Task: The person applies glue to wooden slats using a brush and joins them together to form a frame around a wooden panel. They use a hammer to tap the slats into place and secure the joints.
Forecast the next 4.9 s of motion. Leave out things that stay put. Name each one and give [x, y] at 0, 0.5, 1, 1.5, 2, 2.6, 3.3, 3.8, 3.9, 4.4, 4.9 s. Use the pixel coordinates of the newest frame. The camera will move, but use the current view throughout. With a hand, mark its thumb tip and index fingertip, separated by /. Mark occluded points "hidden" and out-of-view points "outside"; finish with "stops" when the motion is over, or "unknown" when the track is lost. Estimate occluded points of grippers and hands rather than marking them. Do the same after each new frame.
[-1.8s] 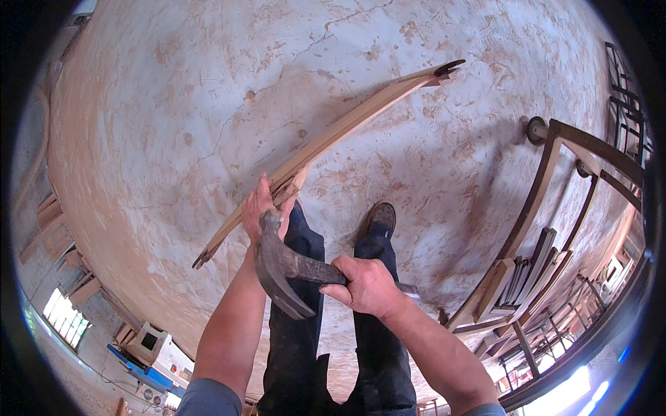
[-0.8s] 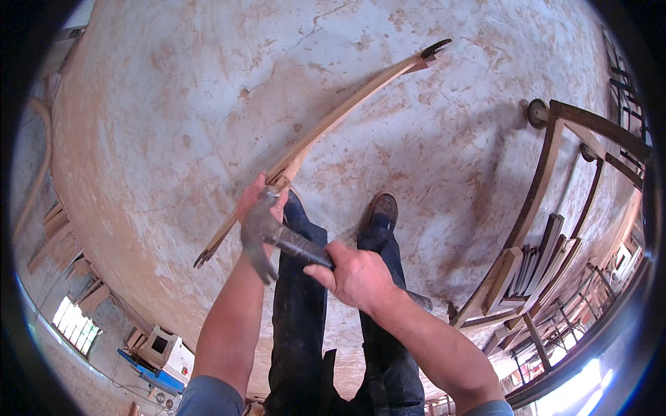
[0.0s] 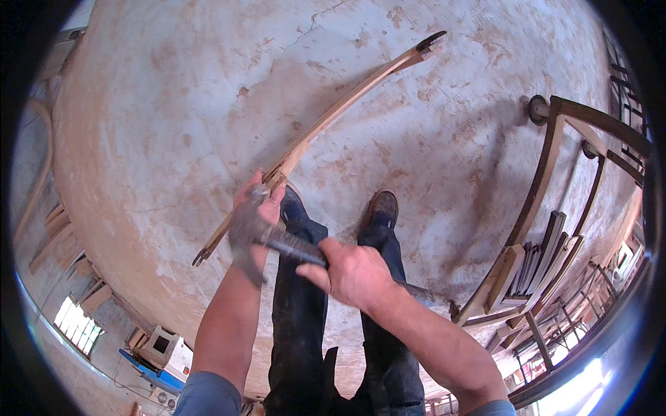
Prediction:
claw hammer: [304, 251] [297, 294] [308, 239] [304, 272] [306, 241] [312, 232] [447, 334] outside outside [531, 396] [526, 398]
partly framed wooden panel: [295, 151] [297, 152] [296, 150] [296, 154] [295, 152] [298, 150] [297, 150] [301, 140] [309, 127] stops
left hand: [282, 188]/[258, 171] [286, 187]/[263, 169] [284, 186]/[262, 168] [286, 186]/[262, 171] [284, 187]/[261, 170] [284, 186]/[264, 169] [260, 210]/[240, 185] [210, 243]/[203, 206] [202, 243]/[196, 211] [222, 331]/[201, 283] [463, 403]/[469, 363]
right hand: [300, 276]/[327, 258] [302, 294]/[326, 268] [308, 263]/[338, 253] [308, 273]/[332, 255] [309, 257]/[337, 247] [307, 251]/[334, 246] [432, 349]/[449, 347] outside outside [523, 389]/[522, 389] [550, 365]/[536, 372]

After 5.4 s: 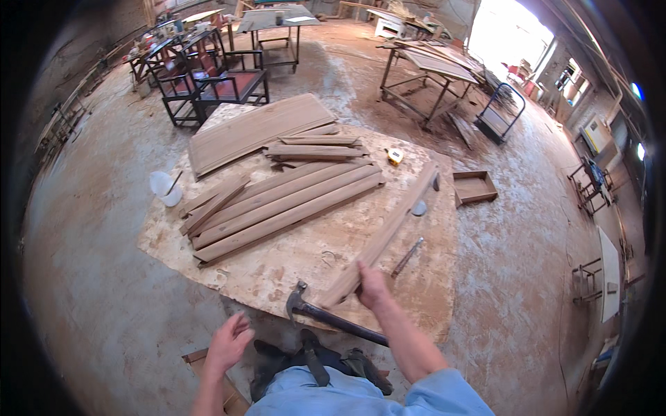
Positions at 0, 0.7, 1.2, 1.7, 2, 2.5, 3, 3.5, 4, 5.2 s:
long grooved wooden slat: [387, 231] [170, 262] [149, 286] [148, 280] [151, 284] [161, 300] [162, 301] [170, 303] [166, 298] [165, 301]
thin dark glue brush: [174, 183] [174, 183] [178, 183] [170, 188] [175, 180] [152, 185] [148, 208] [141, 214] [137, 219] [156, 211]
left hand: [250, 336]/[241, 316] [184, 330]/[175, 315] [158, 334]/[161, 329] [152, 328]/[156, 322] [153, 334]/[159, 327] [164, 344]/[172, 339] [165, 345]/[175, 340] [175, 348]/[179, 344] [173, 343]/[175, 338] [167, 343]/[178, 340]
right hand: [356, 262]/[350, 263] [242, 245]/[243, 238] [190, 174]/[196, 177] [183, 185]/[185, 188] [190, 176]/[191, 181] [173, 174]/[175, 179] [161, 203]/[166, 209] [150, 217]/[157, 219] [146, 222]/[153, 222] [171, 207]/[173, 213]

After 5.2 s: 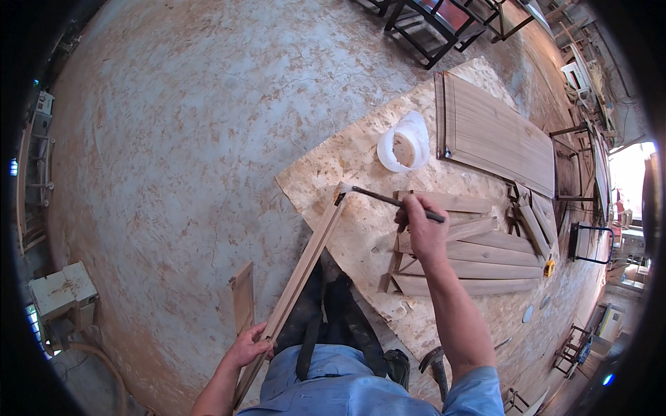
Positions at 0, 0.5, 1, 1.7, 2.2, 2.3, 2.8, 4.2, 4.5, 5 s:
long grooved wooden slat: [292, 291] [289, 291] [286, 291] [285, 279] [286, 279] [286, 279] [287, 277] [279, 253] [287, 246] [299, 248]
thin dark glue brush: [393, 202] [382, 204] [453, 182] [445, 162] [392, 177] [388, 177] [378, 185] [435, 158] [462, 156] [357, 249]
left hand: [271, 343]/[276, 326] [269, 341]/[276, 329] [265, 342]/[274, 334] [270, 341]/[271, 334] [273, 341]/[272, 330] [273, 340]/[271, 332] [275, 338]/[273, 330] [280, 309]/[275, 288] [289, 296]/[284, 274] [302, 298]/[296, 277]
right hand: [409, 196]/[401, 202] [390, 200]/[385, 206] [462, 175]/[451, 179] [454, 152]/[447, 159] [403, 163]/[398, 174] [397, 164]/[393, 174] [379, 180]/[377, 189] [438, 153]/[432, 162] [480, 153]/[474, 158] [356, 243]/[357, 249]

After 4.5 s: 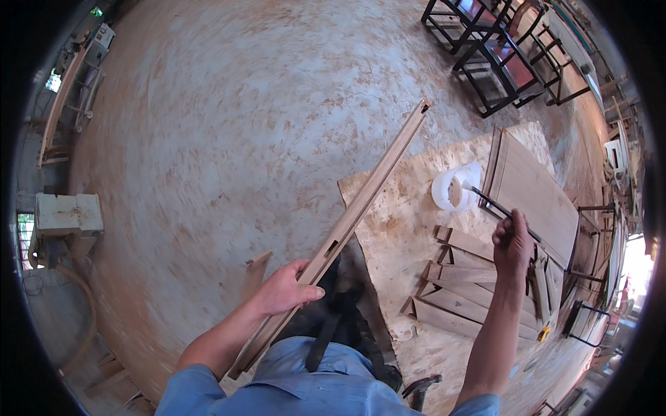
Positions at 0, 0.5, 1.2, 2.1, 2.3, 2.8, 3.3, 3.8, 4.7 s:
long grooved wooden slat: [333, 245] [344, 250] [344, 255] [295, 213] [221, 154] [250, 191] [251, 194] [248, 207] [240, 224]
thin dark glue brush: [502, 209] [406, 263] [361, 299] [497, 224] [483, 208] [473, 205] [474, 234] [430, 239] [412, 247]
left hand: [322, 291]/[320, 270] [335, 296]/[331, 276] [333, 301]/[318, 273] [294, 263]/[291, 243] [245, 206]/[245, 185] [240, 185]/[242, 169] [248, 188]/[251, 182] [246, 203]/[249, 194] [233, 218]/[236, 206]
right hand: [517, 211]/[511, 214] [408, 258]/[405, 264] [351, 294]/[362, 293] [505, 227]/[494, 227] [485, 206]/[481, 204] [482, 201]/[475, 203] [487, 228]/[479, 231] [424, 233]/[429, 232] [407, 244]/[405, 240]

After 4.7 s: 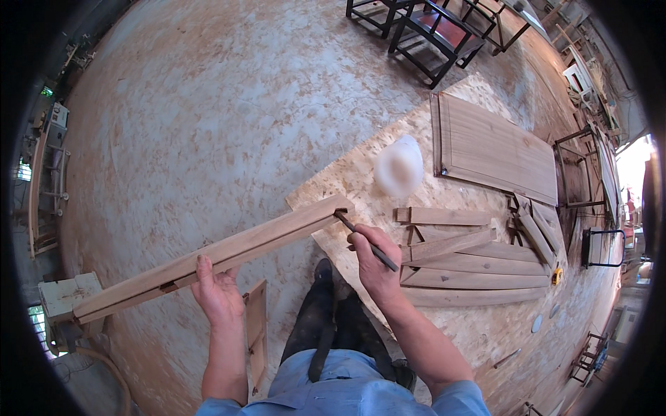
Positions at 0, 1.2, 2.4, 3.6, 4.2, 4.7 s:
long grooved wooden slat: [206, 262] [203, 264] [203, 265] [196, 246] stops
thin dark glue brush: [364, 239] [377, 222] [378, 226] [430, 184] [414, 215] [375, 225]
left hand: [197, 258]/[199, 248] [190, 265]/[193, 252] [193, 266]/[194, 253] [184, 242]/[191, 234] [189, 240]/[198, 234] [188, 242]/[197, 236]
right hand: [358, 238]/[356, 234] [374, 221]/[368, 220] [380, 218]/[375, 223] [422, 180]/[420, 181] [427, 219]/[421, 219] [389, 228]/[385, 228]

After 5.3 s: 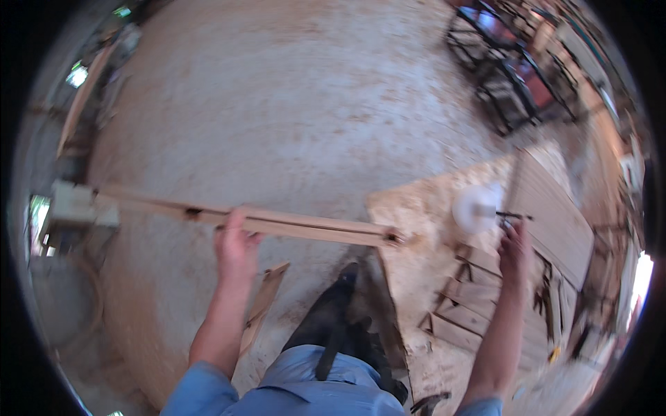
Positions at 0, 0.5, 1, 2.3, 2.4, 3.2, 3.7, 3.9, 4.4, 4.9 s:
claw hammer: [428, 407] [428, 407] outside [295, 366] [281, 356] [248, 320] [249, 319] [260, 320] [257, 326] [258, 318]
long grooved wooden slat: [227, 217] [247, 268] [242, 339] [247, 358] [247, 358] [251, 330] [243, 336] [242, 334] [246, 311] [257, 319]
left hand: [238, 213]/[246, 206] [264, 299]/[269, 279] [251, 379]/[247, 361] [242, 382]/[237, 376] [241, 375]/[236, 368] [245, 346]/[240, 337] [233, 336]/[246, 347] [232, 336]/[246, 347] [236, 349]/[234, 337] [244, 344]/[240, 331]
right hand: [524, 221]/[517, 230] [446, 367]/[455, 351] [427, 413]/[442, 403] [302, 367]/[305, 360] [289, 360]/[292, 354] [255, 324]/[253, 317] [261, 323]/[259, 313] [274, 324]/[271, 317] [263, 332]/[262, 325] [263, 323]/[263, 316]

